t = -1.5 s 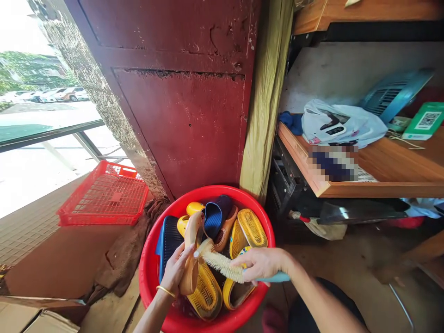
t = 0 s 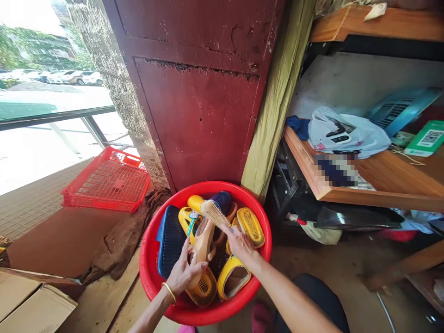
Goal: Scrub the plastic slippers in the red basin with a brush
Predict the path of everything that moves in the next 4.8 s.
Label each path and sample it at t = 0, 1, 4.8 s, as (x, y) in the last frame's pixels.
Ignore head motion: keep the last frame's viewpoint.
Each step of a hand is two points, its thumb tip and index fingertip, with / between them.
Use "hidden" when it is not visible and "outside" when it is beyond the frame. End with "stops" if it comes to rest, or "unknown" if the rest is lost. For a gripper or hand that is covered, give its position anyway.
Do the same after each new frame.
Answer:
scrub brush with light blue handle: (221, 220) hidden (236, 238)
peach plastic sandal: (203, 242) (211, 241) (242, 237)
yellow slide with white-edged sole: (202, 287) (202, 287) (197, 277)
left hand: (206, 262)/(194, 237) (203, 261)/(194, 235) (194, 272)/(195, 258)

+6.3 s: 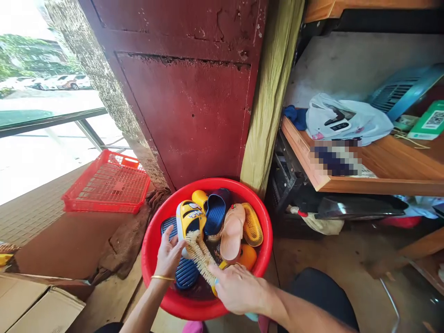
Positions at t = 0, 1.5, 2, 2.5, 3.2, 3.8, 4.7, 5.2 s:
scrub brush with light blue handle: (207, 266) (192, 238) (221, 209) (205, 215) (246, 189) (239, 211) (215, 225) (196, 235)
yellow slide with white-edged sole: (190, 224) (199, 232) (198, 237) (200, 240) (220, 223) (251, 233) stops
blue plastic slide: (180, 259) (180, 259) (180, 259) (180, 259) (180, 259) (178, 247) (186, 253) (191, 256)
left hand: (191, 237)/(176, 226) (194, 246)/(194, 239) (197, 244)/(198, 241) (201, 257)/(205, 241) (219, 235)/(220, 231) (189, 242)/(174, 233) unknown
right hand: (220, 284)/(210, 269) (221, 254)/(207, 241) (232, 232)/(221, 220) (229, 235)/(219, 220) (250, 211)/(246, 194) (248, 228)/(242, 213) unknown

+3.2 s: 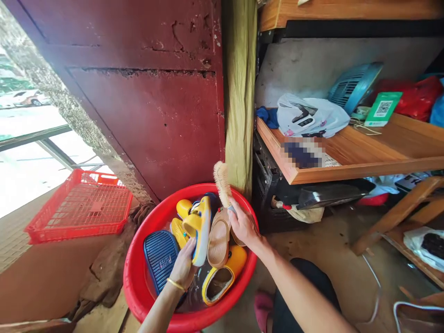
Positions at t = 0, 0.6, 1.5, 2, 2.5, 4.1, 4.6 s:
scrub brush with light blue handle: (225, 191) (225, 214) (199, 232) (180, 246) (192, 231) (243, 222) (222, 219)
yellow slide with white-edged sole: (199, 230) (231, 234) stops
blue plastic slide: (162, 260) (159, 263) (162, 270) (164, 276) (164, 263) hidden (198, 229)
blue plastic slide: (210, 203) (210, 203) (210, 203) (210, 203) (210, 203) (210, 203) (187, 222)
left hand: (202, 242)/(204, 238) (175, 255)/(159, 249) unknown
right hand: (231, 213)/(225, 197) (235, 229)/(227, 216) unknown

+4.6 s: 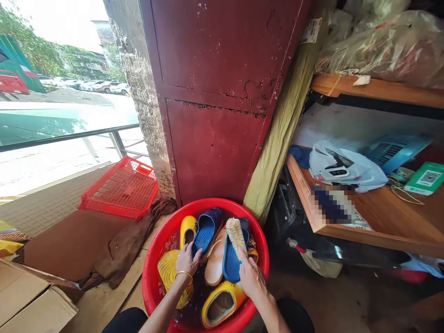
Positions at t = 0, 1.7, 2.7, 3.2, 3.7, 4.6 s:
scrub brush with light blue handle: (238, 240) (191, 311) hidden (195, 293) (210, 309) (249, 229)
blue plastic slide: (205, 232) (192, 254) (195, 252) (190, 256) (191, 256) (240, 231)
left hand: (200, 248)/(194, 242) (175, 265)/(188, 267) (181, 278)/(184, 264) (184, 267)/(186, 266) (186, 272)/(186, 268) (186, 254)/(183, 246)
right hand: (245, 265)/(240, 249) (209, 331)/(199, 322) unknown

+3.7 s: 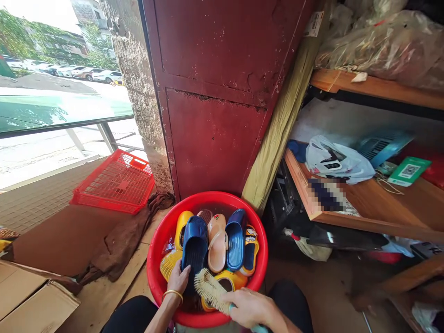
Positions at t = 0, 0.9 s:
scrub brush with light blue handle: (216, 294) (249, 220)
blue plastic slide: (194, 248) (241, 223)
left hand: (190, 263)/(189, 259) (189, 246)/(185, 239)
right hand: (229, 312)/(218, 309) (252, 237)/(249, 222)

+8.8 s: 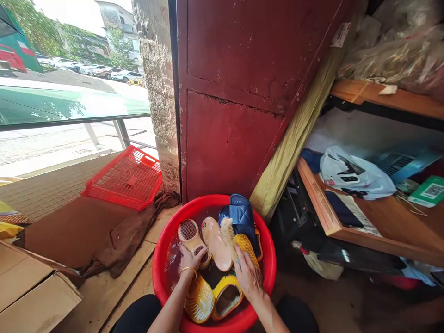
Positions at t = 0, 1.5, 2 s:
scrub brush with light blue handle: (230, 240) (226, 257) (211, 273)
peach plastic sandal: (193, 242) (202, 258) (207, 275)
left hand: (205, 249)/(192, 243) (200, 260)/(205, 262) (204, 264)/(204, 264)
right hand: (239, 263)/(236, 247) (237, 286)/(229, 268) (223, 303)/(213, 282)

